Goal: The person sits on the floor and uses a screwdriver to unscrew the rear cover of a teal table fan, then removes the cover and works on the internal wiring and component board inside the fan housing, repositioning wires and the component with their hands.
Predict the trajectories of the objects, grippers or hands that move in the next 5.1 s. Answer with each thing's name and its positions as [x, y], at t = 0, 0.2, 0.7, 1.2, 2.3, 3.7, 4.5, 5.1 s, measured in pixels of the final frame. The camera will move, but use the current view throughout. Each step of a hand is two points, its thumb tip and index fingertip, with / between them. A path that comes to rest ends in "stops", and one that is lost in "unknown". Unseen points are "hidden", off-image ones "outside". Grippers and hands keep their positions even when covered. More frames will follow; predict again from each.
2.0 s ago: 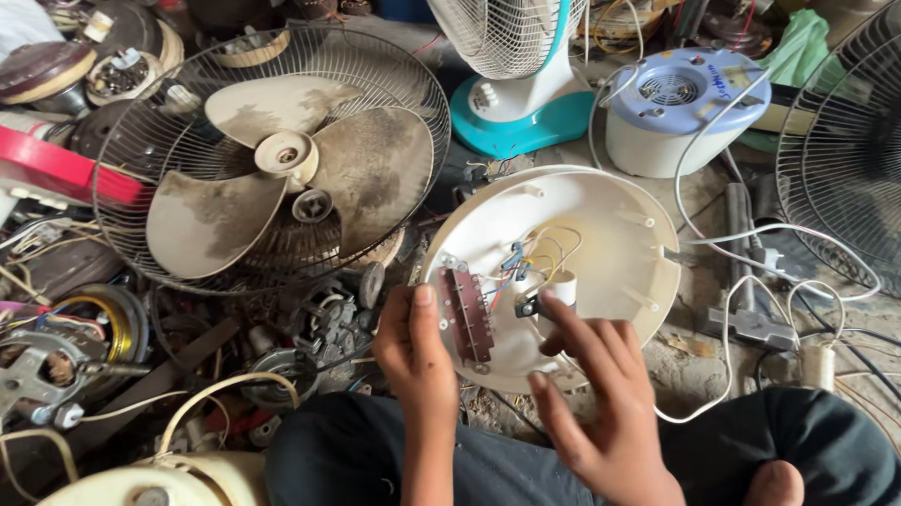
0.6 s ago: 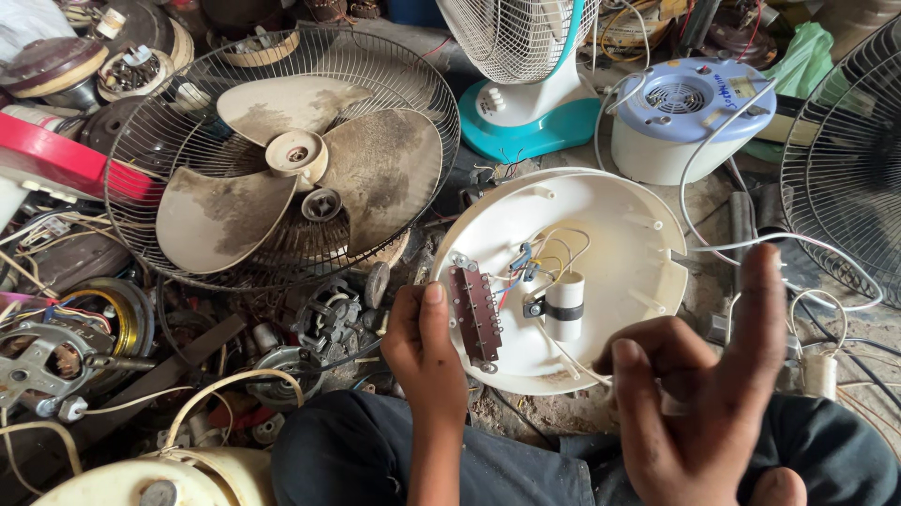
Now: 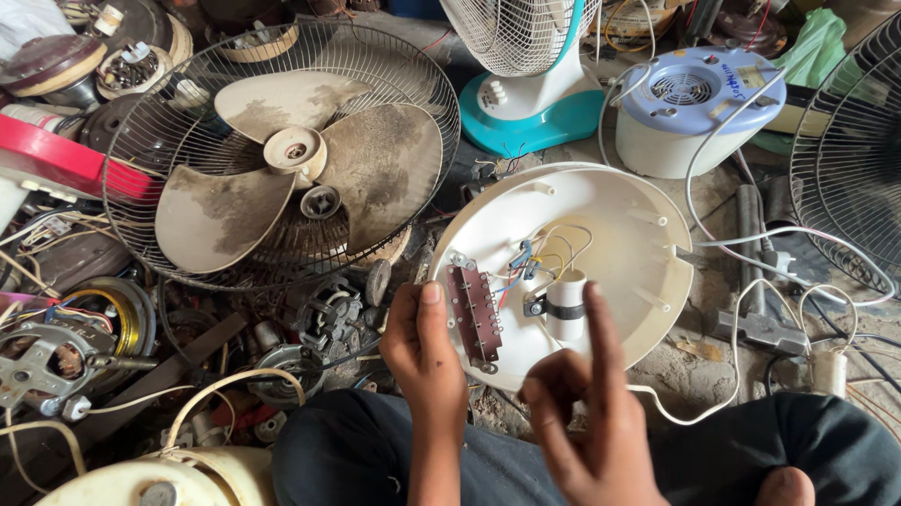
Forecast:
white fan base housing with wiring: [560, 274] [559, 274] [560, 276] [557, 275] [564, 278] [569, 286] stops
left hand: [427, 289]/[447, 313] [427, 288]/[447, 312] [430, 289]/[448, 307] [424, 289]/[444, 309] [430, 290]/[447, 308] [441, 291]/[454, 315] [450, 289]/[457, 320] [454, 284]/[461, 317]
right hand: [537, 388]/[602, 291] [504, 404]/[532, 301] [499, 403]/[512, 317] [493, 407]/[507, 314] [528, 384]/[602, 296] [618, 312]/[582, 306] [569, 302]/[570, 248] [571, 307]/[546, 290]

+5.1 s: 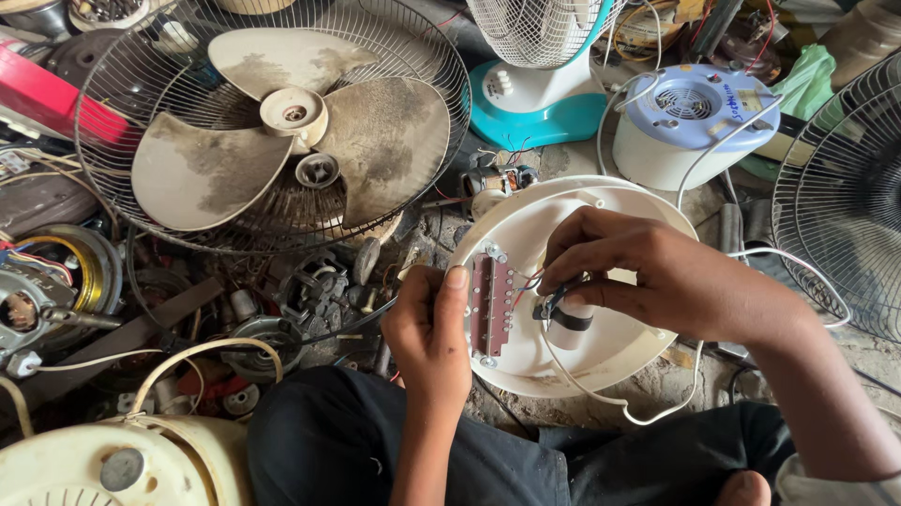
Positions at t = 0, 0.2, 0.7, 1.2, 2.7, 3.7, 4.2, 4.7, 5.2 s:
right hand: [569, 305]/[546, 285] [561, 310]/[521, 300] [565, 315]/[544, 294] [549, 331]/[536, 306] [546, 339]/[536, 315] [536, 332]/[538, 312] [534, 337]/[523, 309] [544, 335]/[534, 316] [535, 332]/[525, 310]

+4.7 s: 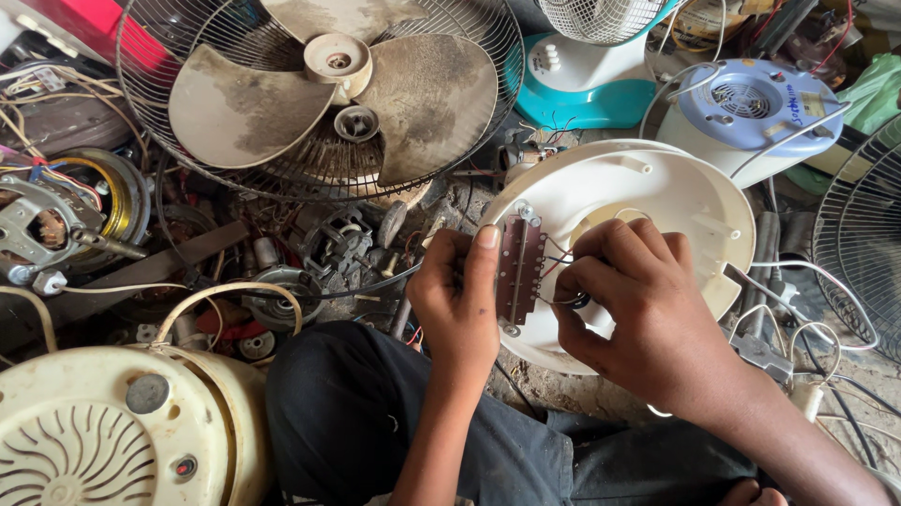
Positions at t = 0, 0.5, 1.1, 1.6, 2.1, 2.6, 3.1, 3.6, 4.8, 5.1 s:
white fan base housing with wiring: [617, 256] [617, 253] [615, 248] [607, 240] [600, 238] [611, 243] [611, 243] [615, 248] [623, 246] [623, 251]
left hand: [485, 232]/[481, 269] [481, 235]/[481, 268] [475, 233]/[478, 267] [462, 234]/[475, 255] [459, 230]/[467, 258] [469, 230]/[475, 261] [474, 232]/[477, 263] [478, 230]/[483, 257] [493, 233]/[492, 267] [497, 232]/[492, 270]
right hand: [574, 318]/[569, 296] [565, 313]/[560, 289] [554, 309]/[555, 280] [545, 304]/[546, 282] [555, 314]/[527, 295] [533, 309]/[530, 303] [544, 308]/[549, 293] [549, 306]/[544, 293] [566, 307]/[558, 299] [560, 300]/[557, 297]

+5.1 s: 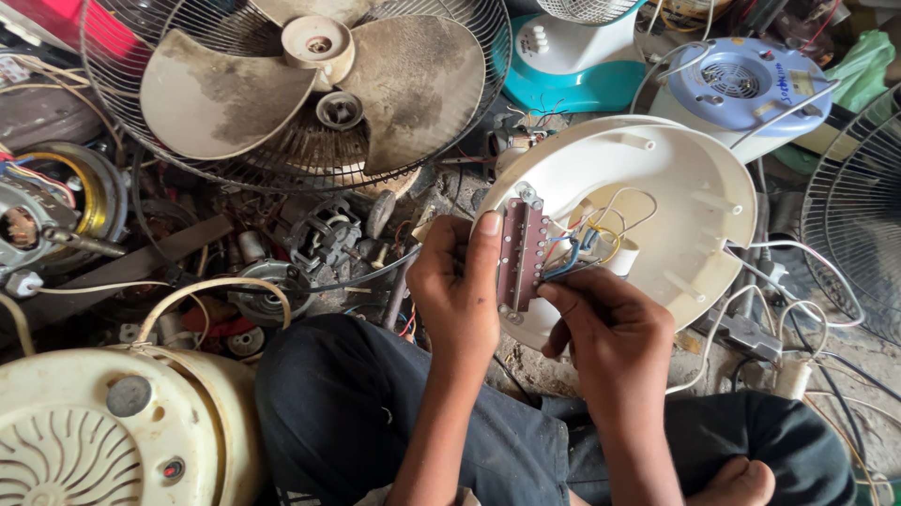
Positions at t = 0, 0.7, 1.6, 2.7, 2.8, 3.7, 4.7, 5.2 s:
white fan base housing with wiring: [615, 235] [620, 247] [618, 250] [619, 252] [619, 252] [611, 255] [579, 274] [583, 271]
left hand: [488, 219]/[483, 257] [508, 229]/[502, 253] [510, 228]/[501, 258] [511, 229]/[503, 257] [511, 229]/[502, 257] [502, 236]/[498, 263] [468, 247]/[463, 273] [468, 245]/[465, 274]
right hand: [553, 286]/[549, 283] [570, 299]/[560, 297] [566, 300]/[561, 309] [567, 299]/[561, 307] [566, 300]/[560, 305] [552, 307]/[547, 312] [581, 323]/[575, 298] [589, 320]/[565, 286]

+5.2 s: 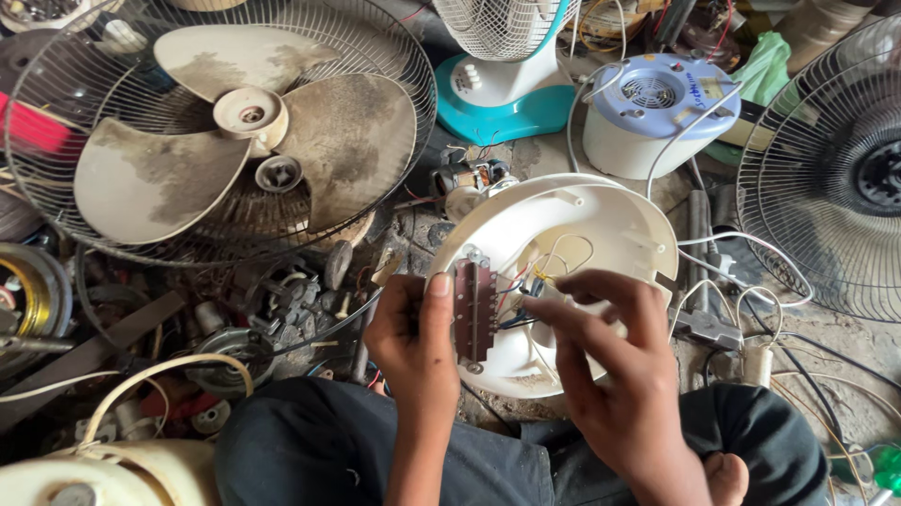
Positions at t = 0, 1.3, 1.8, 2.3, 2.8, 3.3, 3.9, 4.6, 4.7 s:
white fan base housing with wiring: [553, 287] [561, 276] [562, 276] [563, 277] [568, 273] [559, 266] [507, 267] [493, 272] [488, 264]
left hand: [436, 279]/[438, 308] [439, 271]/[441, 301] [440, 269]/[440, 305] [440, 270]/[443, 300] [448, 269]/[450, 297] [436, 267]/[439, 300] [393, 267]/[403, 277] [434, 289]/[430, 280] [427, 282]/[420, 273]
right hand: [567, 336]/[536, 306] [530, 336]/[535, 303] [532, 331]/[537, 299] [520, 338]/[530, 303] [532, 327]/[531, 308] [510, 327]/[510, 311] [539, 437]/[546, 414] [514, 312]/[508, 312] [506, 305]/[499, 303]

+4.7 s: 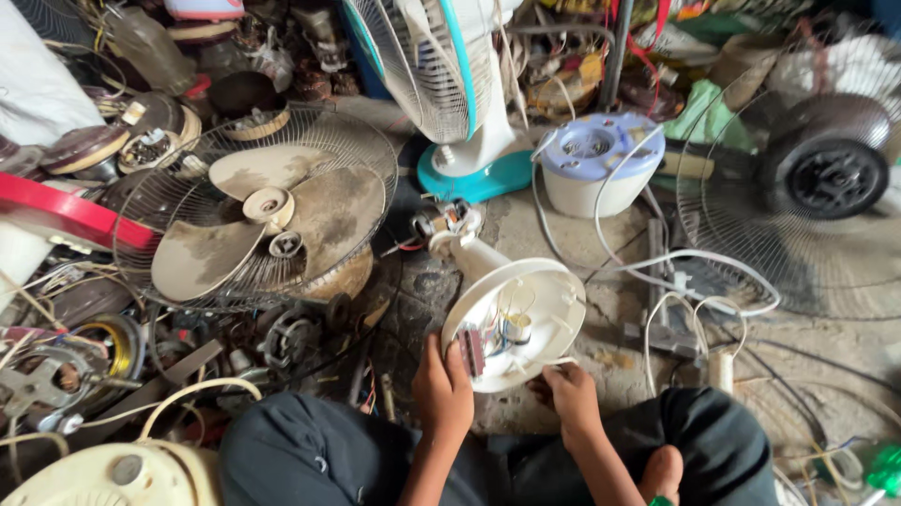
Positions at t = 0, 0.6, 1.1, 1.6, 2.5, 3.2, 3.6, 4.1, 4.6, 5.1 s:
white fan base housing with wiring: [512, 320] [514, 328] [506, 310] [526, 321] [531, 331] [530, 372] [542, 380] [548, 382] [535, 375] [511, 384]
left hand: [455, 343]/[449, 335] [456, 350]/[452, 341] [438, 329]/[438, 329] [444, 341]/[446, 342] [453, 349]/[455, 350] [453, 383]/[444, 370] [464, 398]/[470, 369] [478, 400]/[479, 378] [448, 393]/[461, 374] [429, 405]/[436, 383]
right hand: [541, 362]/[535, 361] [539, 450]/[556, 449] [541, 423]/[555, 435] [625, 410]/[606, 466] [558, 424]/[557, 453] [611, 435]/[590, 443] [598, 452]/[594, 424] [603, 447]/[594, 422] [664, 444]/[638, 502] [575, 449]/[572, 428]

